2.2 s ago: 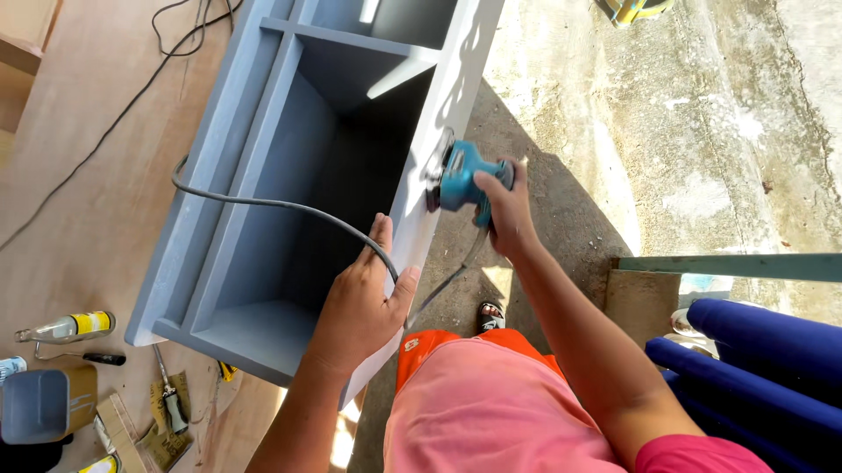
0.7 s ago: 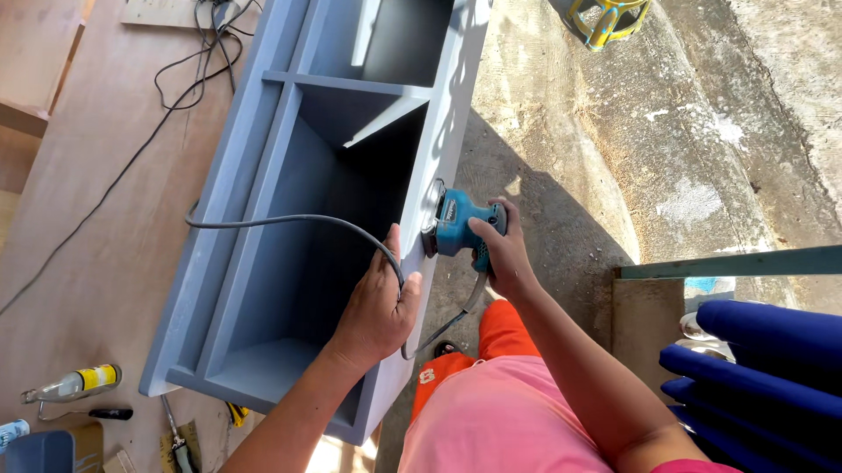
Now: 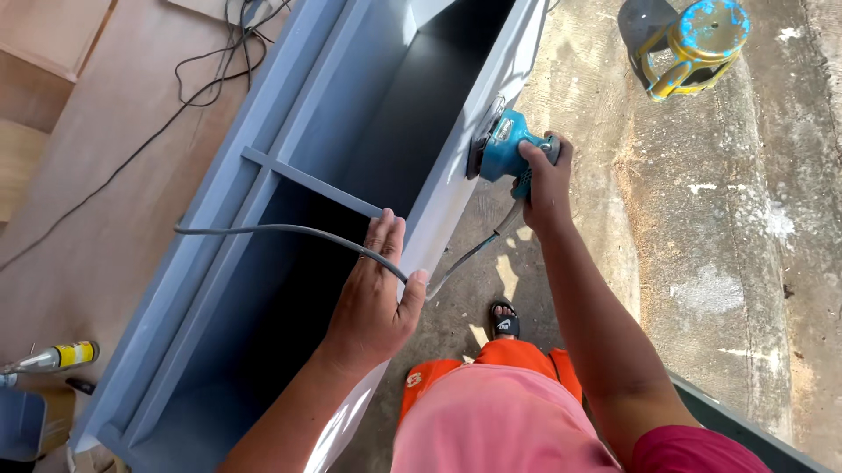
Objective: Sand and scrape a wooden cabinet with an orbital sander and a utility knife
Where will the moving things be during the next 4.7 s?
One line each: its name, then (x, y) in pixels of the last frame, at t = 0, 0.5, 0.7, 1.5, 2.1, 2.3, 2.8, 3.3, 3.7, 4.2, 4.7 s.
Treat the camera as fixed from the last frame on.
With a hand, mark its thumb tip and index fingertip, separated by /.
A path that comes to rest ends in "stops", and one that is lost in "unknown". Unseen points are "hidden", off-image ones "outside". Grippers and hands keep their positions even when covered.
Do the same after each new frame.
teal orbital sander: (507, 147) (507, 130) (507, 140) (505, 138) (509, 137) (547, 71) (548, 76) (538, 101) outside outside outside
grey sander power cord: (335, 239) (348, 222) (353, 218) (377, 178) (381, 135) (404, 110) (454, 63) (453, 60) (451, 68) stops
left hand: (420, 276)/(401, 220) (433, 257)/(410, 203) (432, 248)/(410, 196) (439, 210)/(424, 181) (465, 171)/(438, 124) (484, 129)/(456, 108) (522, 68)/(487, 54) (516, 81)/(480, 63) (508, 86)/(478, 65) (508, 84)/(482, 69) (509, 91)/(480, 67)
right hand: (522, 143)/(546, 138) (527, 131)/(552, 120) (525, 135)/(544, 131) (524, 139)/(555, 121) (529, 130)/(549, 128) (569, 59)/(586, 59) (569, 63)/(577, 80) (561, 85)/(560, 110) outside outside outside

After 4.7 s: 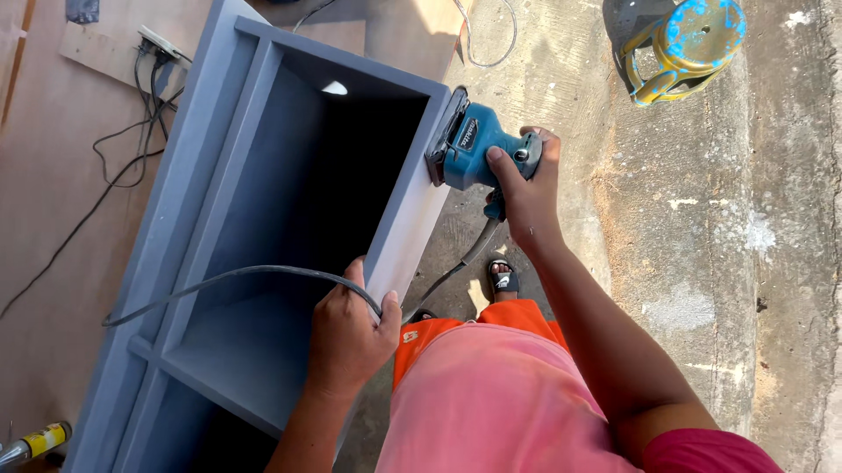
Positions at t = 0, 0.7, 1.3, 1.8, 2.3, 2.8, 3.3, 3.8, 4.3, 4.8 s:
teal orbital sander: (476, 147) (498, 95) (376, 18) (139, 213) (160, 205) (149, 209) (151, 202) (150, 198) (152, 192) (154, 188)
grey sander power cord: (322, 275) (311, 266) outside outside outside outside outside outside outside outside
left hand: (392, 296)/(365, 257) (392, 288)/(370, 256) (203, 461)/(237, 432) outside outside outside outside outside/(92, 457) outside/(104, 446) outside/(107, 440)
right hand: (494, 149)/(521, 137) (524, 89)/(550, 80) (419, 21)/(399, 32) (152, 208)/(164, 224) (179, 211)/(184, 212) (158, 207)/(172, 209) (159, 194)/(170, 201) (165, 188)/(175, 201) (171, 183)/(182, 199) (172, 171)/(182, 196)

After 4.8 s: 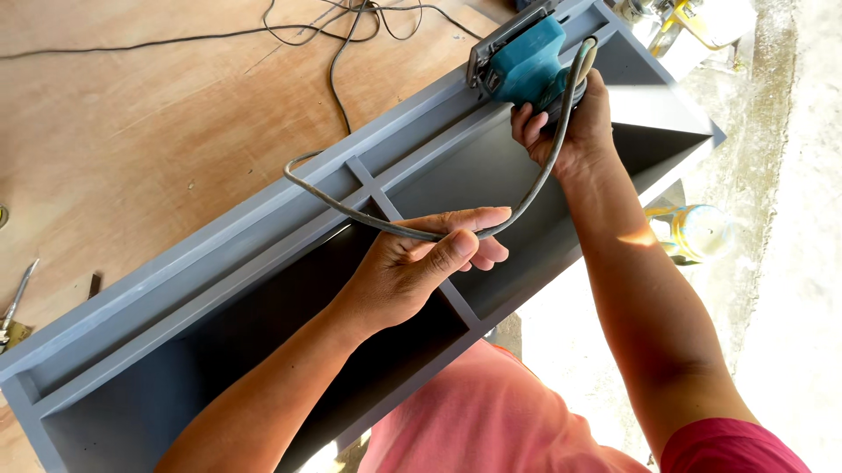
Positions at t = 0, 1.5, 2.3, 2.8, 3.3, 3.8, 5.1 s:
teal orbital sander: (526, 63) (528, 60) (613, 40) (672, 132) (698, 130) (804, 21) (659, 52)
grey sander power cord: (421, 235) (427, 243) (450, 217) (505, 157) (545, 145) (499, 136) (440, 196)
left hand: (467, 235)/(501, 213) (473, 245)/(506, 219) (499, 246)/(514, 226) (452, 90)/(436, 96) (507, 58)/(477, 67) (366, 127)/(369, 140) (411, 242)/(355, 147)
right hand: (576, 62)/(529, 84) (577, 61)/(539, 82) (661, 45)/(602, 56) (715, 147)/(639, 141) (741, 143)/(686, 131) outside/(803, 14) (689, 26)/(711, 19)

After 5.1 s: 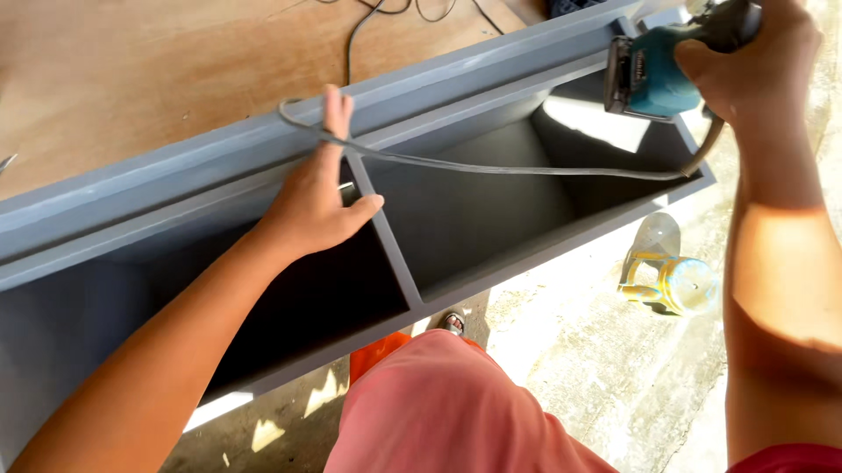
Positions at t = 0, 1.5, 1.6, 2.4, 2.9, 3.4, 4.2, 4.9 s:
teal orbital sander: (664, 72) (411, 137) (385, 144) (388, 196) (351, 163) (316, 158) outside outside
grey sander power cord: (408, 160) (53, 312) (34, 325) (24, 314) outside outside outside outside
left hand: (370, 200)/(331, 88) outside outside outside outside outside outside outside
right hand: (699, 51)/(721, 49) (414, 118)/(418, 54) (386, 128)/(389, 62) (400, 190)/(396, 116) (359, 153)/(342, 79) (320, 145)/(302, 71) outside outside

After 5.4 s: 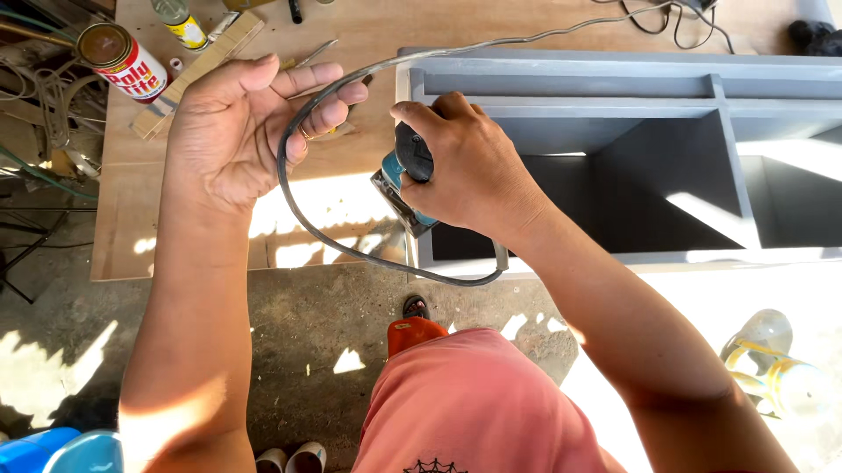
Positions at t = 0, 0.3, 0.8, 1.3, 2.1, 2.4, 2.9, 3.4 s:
teal orbital sander: (405, 180) (407, 247) (515, 277) (714, 270) (708, 264) (538, 265) (420, 208) (404, 95)
grey sander power cord: (284, 177) (277, 231) (370, 235) (512, 201) (478, 213) (379, 203) (311, 203) (277, 118)
left hand: (276, 67)/(337, 79) (262, 122)/(327, 124) (343, 174)/(407, 156) (476, 133)/(510, 120) (452, 146)/(496, 132) (352, 100)/(401, 93) (280, 84)/(341, 82) outside
right hand: (411, 181)/(394, 112) (401, 257)/(395, 183) (516, 292)/(520, 223) (732, 274)/(758, 214) (726, 267)/(751, 204) (537, 280)/(541, 209) (422, 220)/(415, 148) (398, 78)/(409, 9)

